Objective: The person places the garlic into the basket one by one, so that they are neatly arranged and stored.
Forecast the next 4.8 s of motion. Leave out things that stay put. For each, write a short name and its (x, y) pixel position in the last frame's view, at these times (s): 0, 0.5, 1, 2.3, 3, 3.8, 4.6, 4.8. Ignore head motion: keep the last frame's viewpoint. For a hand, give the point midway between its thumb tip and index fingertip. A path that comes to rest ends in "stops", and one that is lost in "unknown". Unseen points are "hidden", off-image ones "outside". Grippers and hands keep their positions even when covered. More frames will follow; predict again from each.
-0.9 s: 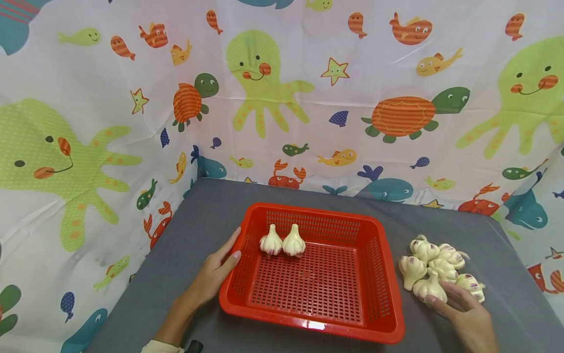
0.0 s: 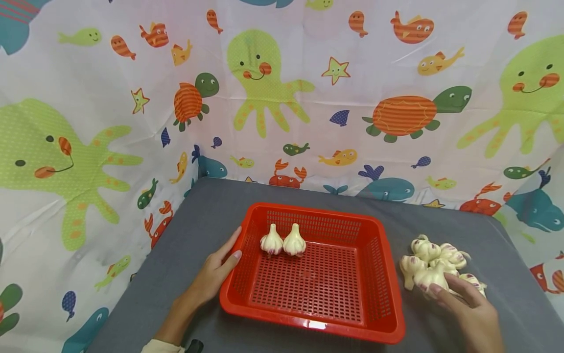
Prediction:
white garlic bulb: (432, 281) (425, 266) (417, 249) (380, 213) (356, 210) (334, 220) (323, 229) (321, 232)
right hand: (435, 276) (431, 262) (423, 247) (388, 211) (362, 209) (341, 217) (329, 227) (327, 229)

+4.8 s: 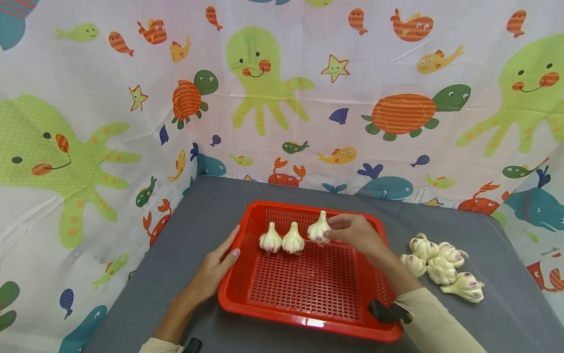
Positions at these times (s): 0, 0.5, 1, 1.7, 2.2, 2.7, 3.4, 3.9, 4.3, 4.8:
white garlic bulb: (320, 230) (316, 239) (316, 243) (317, 247) stops
right hand: (326, 227) (322, 235) (322, 238) (322, 243) (323, 238) (337, 230) (370, 235) (391, 244) (402, 251) (412, 256)

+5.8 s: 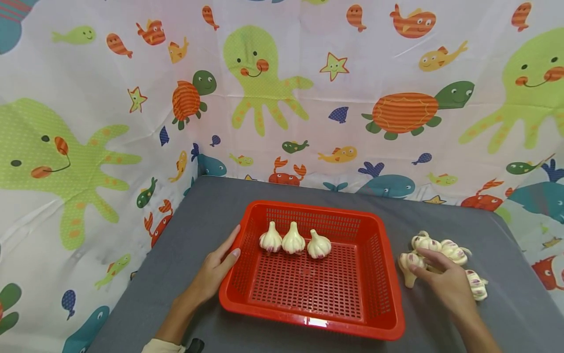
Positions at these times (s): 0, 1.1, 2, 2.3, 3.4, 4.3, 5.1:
white garlic bulb: (411, 266) (407, 272) (408, 276) (411, 275) (424, 265) (418, 256) (399, 243)
right hand: (413, 255) (406, 268) (404, 270) (406, 269) (422, 251) (424, 232) (408, 217)

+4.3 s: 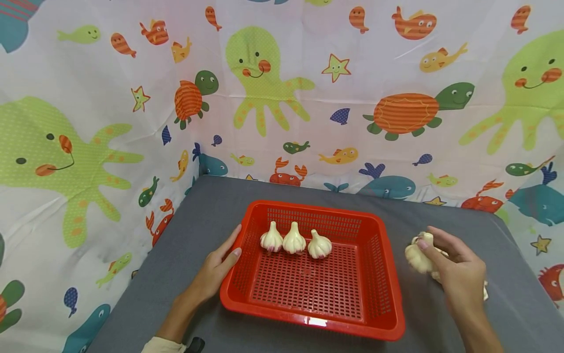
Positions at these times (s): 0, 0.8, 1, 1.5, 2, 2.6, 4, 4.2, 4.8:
white garlic bulb: (420, 255) (404, 241) (398, 236) (378, 227) (362, 225) (348, 232) (343, 243) stops
right hand: (424, 233) (409, 218) (403, 212) (383, 203) (367, 202) (354, 211) (346, 226) stops

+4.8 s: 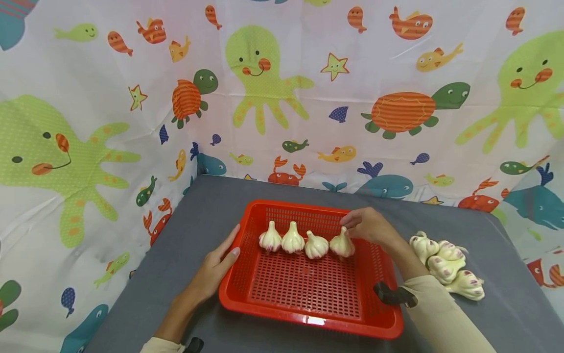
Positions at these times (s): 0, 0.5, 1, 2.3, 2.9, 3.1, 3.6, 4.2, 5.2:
white garlic bulb: (467, 284) (467, 284) (467, 284) (467, 284) (467, 284) (467, 284) (467, 284) (465, 288) (472, 302)
right hand: (345, 229) (347, 228) (351, 223) (411, 249) (441, 263) (454, 265) (470, 279) (464, 282) (471, 290)

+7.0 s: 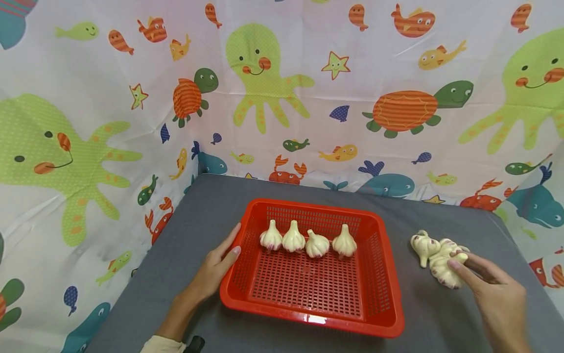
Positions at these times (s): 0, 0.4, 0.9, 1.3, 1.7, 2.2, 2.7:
white garlic bulb: (449, 271) (440, 263) (428, 255) (417, 245) (400, 236) (373, 229) (345, 227)
right hand: (454, 254) (444, 246) (433, 235) (424, 224) (410, 216) (383, 210) (355, 209)

